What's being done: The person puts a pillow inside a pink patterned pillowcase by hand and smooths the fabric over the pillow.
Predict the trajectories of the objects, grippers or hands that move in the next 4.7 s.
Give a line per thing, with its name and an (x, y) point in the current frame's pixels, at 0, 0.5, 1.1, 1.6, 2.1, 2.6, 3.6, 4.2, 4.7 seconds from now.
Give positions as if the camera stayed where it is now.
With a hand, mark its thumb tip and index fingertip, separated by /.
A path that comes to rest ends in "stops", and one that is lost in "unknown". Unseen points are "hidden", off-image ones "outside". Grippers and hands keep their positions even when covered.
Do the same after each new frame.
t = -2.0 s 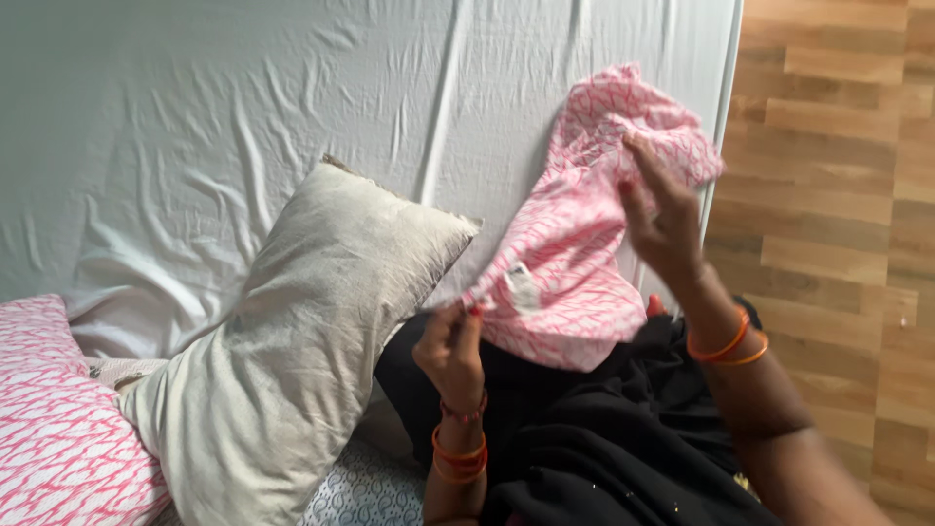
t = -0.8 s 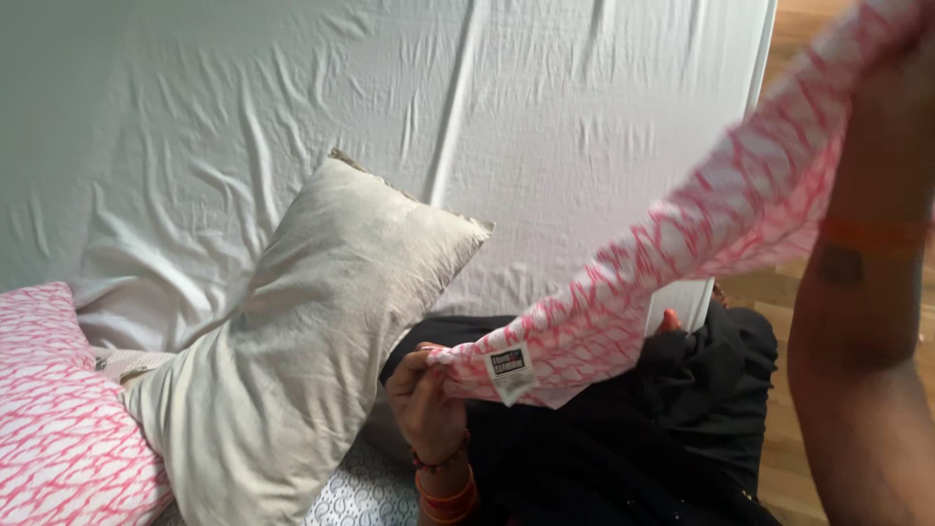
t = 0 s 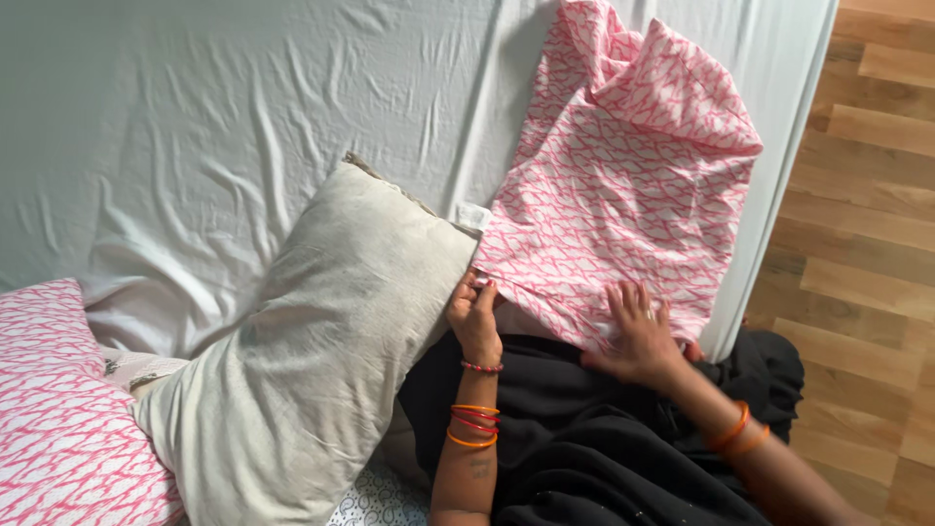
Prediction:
pink patterned pillowcase: (625, 187) (628, 183) (627, 194) (636, 198) (632, 211) (631, 207) (626, 190) stops
bare cream pillow: (307, 351) (307, 351) (307, 351) (307, 351) (307, 351) (309, 363) (442, 434) (446, 430) (438, 435)
left hand: (493, 283)/(478, 266) (490, 287)/(473, 263) (493, 286)/(478, 256) (500, 288)/(500, 261) (503, 282)/(499, 266) (424, 342)/(378, 290) (507, 285)/(477, 221) (547, 309)/(514, 278) (587, 349)/(586, 307)
right hand: (594, 352)/(613, 279) (729, 291)/(718, 272) (656, 357)/(675, 317) (745, 336)/(741, 326) (615, 357)/(613, 342) (608, 345)/(610, 331) (612, 337)/(614, 310) (636, 277)/(636, 277) (646, 246)/(642, 244)

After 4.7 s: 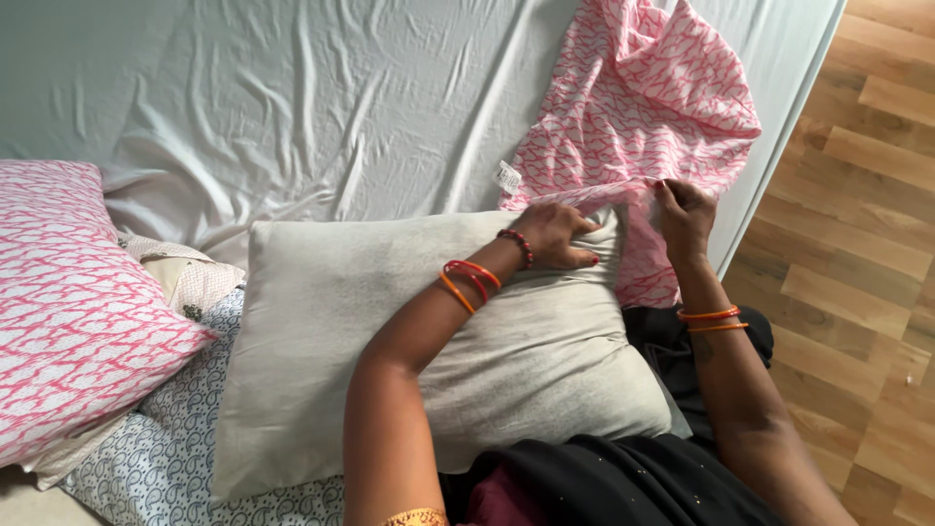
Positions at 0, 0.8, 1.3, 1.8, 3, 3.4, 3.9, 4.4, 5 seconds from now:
pink patterned pillowcase: (646, 124) (638, 113) (633, 113) (625, 117) (637, 102) (638, 101) (631, 101) (632, 107) (617, 115)
bare cream pillow: (438, 343) (456, 338) (455, 340) (457, 326) (450, 309) (450, 310) (445, 314) (449, 320) (433, 325)
left hand: (593, 263)/(597, 228) (480, 156)/(475, 151) (487, 153)/(482, 145) (495, 150)/(487, 143) (474, 148)/(469, 138) (473, 145)/(471, 136) (471, 145)/(470, 135) (481, 148)/(470, 139) (471, 146)/(466, 143)
right hand: (660, 186)/(655, 185) (642, 235)/(650, 231) (679, 240)/(673, 234) (684, 226)/(681, 223) (661, 229)/(670, 226) (654, 254)/(665, 242) (638, 263)/(641, 245) (661, 234)/(662, 222) (625, 268)/(631, 255)

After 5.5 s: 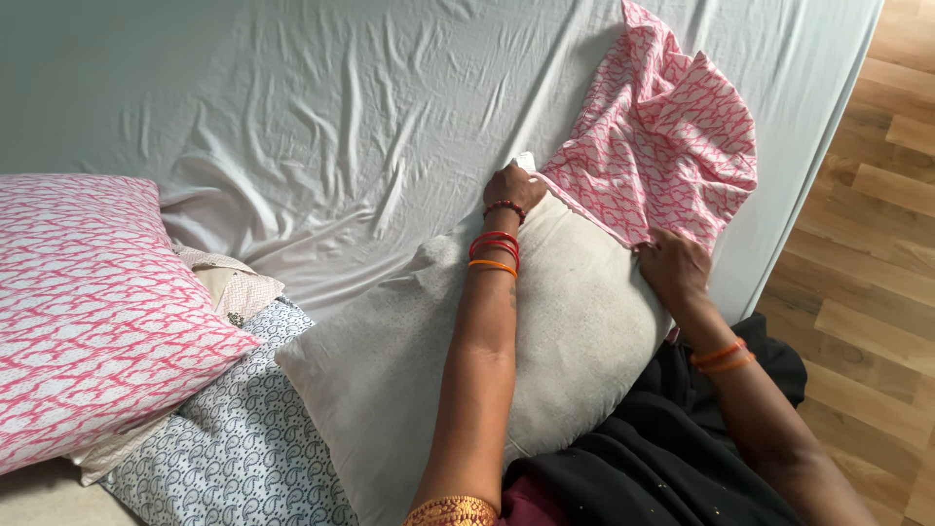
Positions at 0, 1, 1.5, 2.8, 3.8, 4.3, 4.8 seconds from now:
pink patterned pillowcase: (660, 146) (659, 159) (652, 153) (647, 151) (633, 159) (644, 152) (632, 169)
bare cream pillow: (482, 358) (481, 362) (478, 349) (472, 332) (459, 333) (467, 334) (458, 342)
left hand: (536, 179)/(521, 175) (534, 181)/(527, 169) (510, 186)/(505, 185) (619, 360)/(654, 302) (634, 315)/(630, 300) (649, 303)/(637, 286) (484, 215)/(450, 219)
right hand: (642, 243)/(650, 230) (571, 235)/(572, 230) (645, 260)/(649, 244) (678, 266)/(688, 241) (632, 320)/(639, 328) (650, 254)/(654, 237) (610, 293)/(615, 270)

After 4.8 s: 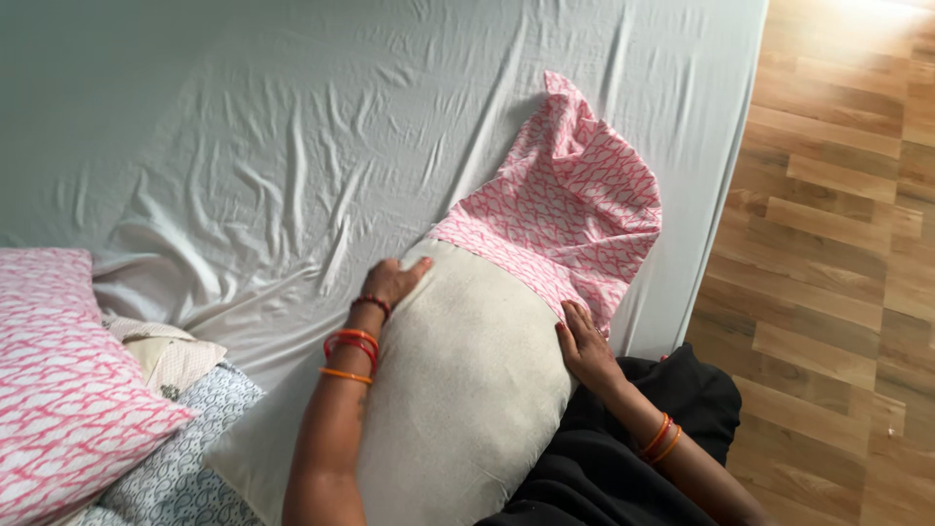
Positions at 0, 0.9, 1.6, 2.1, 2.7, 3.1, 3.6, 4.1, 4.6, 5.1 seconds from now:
pink patterned pillowcase: (570, 207) (578, 187) (580, 184) (580, 190) (587, 193) (589, 195) (588, 195) (578, 200) stops
bare cream pillow: (416, 392) (446, 403) (458, 396) (451, 402) (457, 398) (451, 386) stops
left hand: (433, 261)/(401, 267) (516, 302)/(474, 244) (507, 286)/(486, 235) (503, 281)/(480, 234) (497, 222)/(489, 197) (467, 212)/(468, 220) (527, 258)/(520, 227) (456, 234)/(455, 235) stops
right hand: (561, 329)/(565, 305) (524, 222)/(520, 203) (524, 230)/(522, 204) (530, 273)/(521, 254) (581, 298)/(586, 282) (577, 299)/(596, 286) (594, 289)/(596, 294) (598, 303)/(598, 286) (619, 316)/(624, 297) (619, 326)/(626, 300)

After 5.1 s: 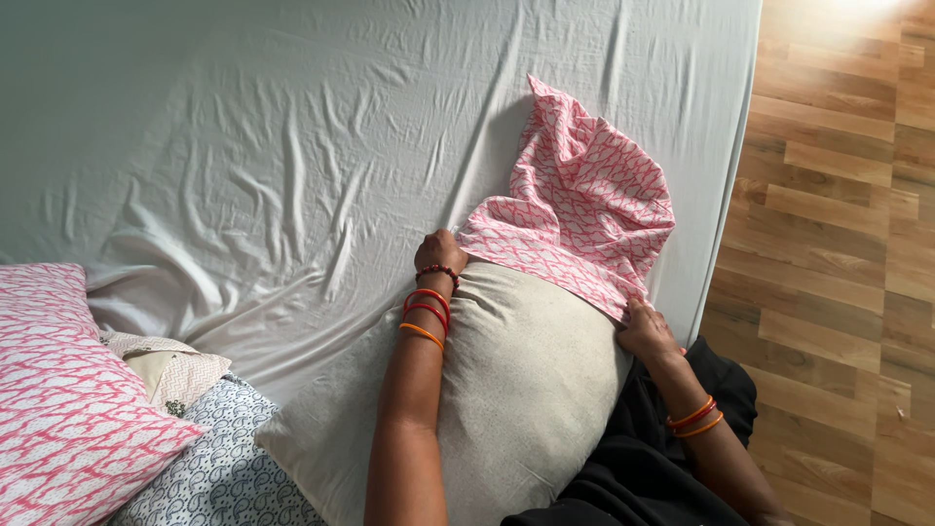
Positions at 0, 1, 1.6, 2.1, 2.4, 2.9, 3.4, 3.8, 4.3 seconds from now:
bare cream pillow: (456, 402) (463, 402) (466, 394) (466, 391) (456, 393) (454, 383) (449, 386) (452, 389) (443, 391)
left hand: (452, 247)/(448, 244) (450, 247)/(445, 246) (450, 245)/(445, 243) (446, 241)/(440, 238) (444, 240)/(440, 236) (615, 440)/(622, 357) (575, 360)/(589, 314) (574, 356)/(584, 304) (603, 364)/(597, 358)
right hand: (622, 332)/(628, 306) (677, 380)/(669, 354) (653, 333)/(652, 323) (638, 319)/(642, 305) (623, 325)/(626, 323) (643, 319)/(645, 319) (615, 313)/(620, 315) (600, 343)/(600, 347) (560, 297)/(565, 271)

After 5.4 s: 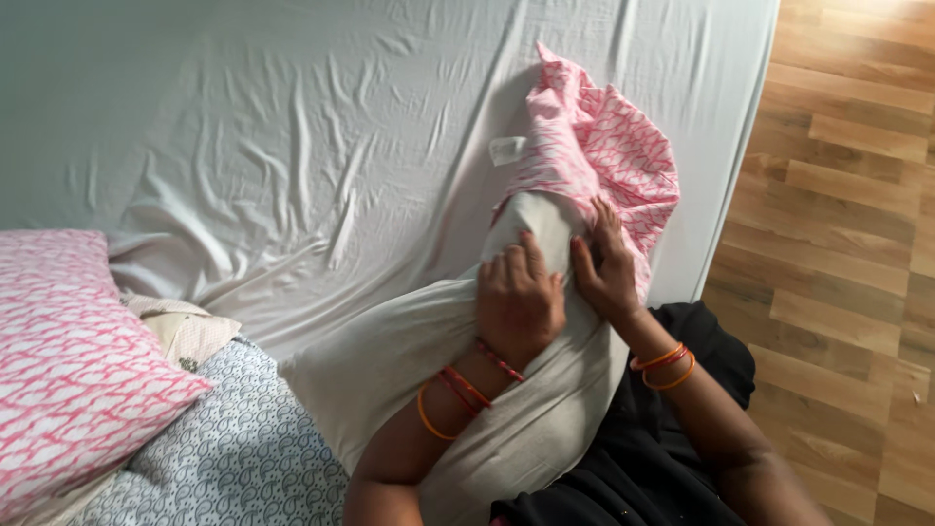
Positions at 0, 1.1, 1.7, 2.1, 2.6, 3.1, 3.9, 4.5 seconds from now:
pink patterned pillowcase: (596, 168) (604, 161) (600, 179) (598, 191) (596, 185) (594, 192) (606, 190) (600, 188)
left hand: (561, 279)/(525, 229) (570, 286)/(561, 248) (534, 257)/(512, 221) (529, 250)/(501, 219) (515, 249)/(483, 221) (510, 249)/(478, 224) (560, 259)/(556, 218) (515, 228)/(512, 229)
right hand: (578, 242)/(597, 201) (584, 219)/(577, 197) (583, 242)/(588, 238) (586, 269)/(602, 274) (582, 282)/(592, 248) (580, 271)/(582, 248) (597, 288)/(593, 272) (611, 282)/(607, 259)

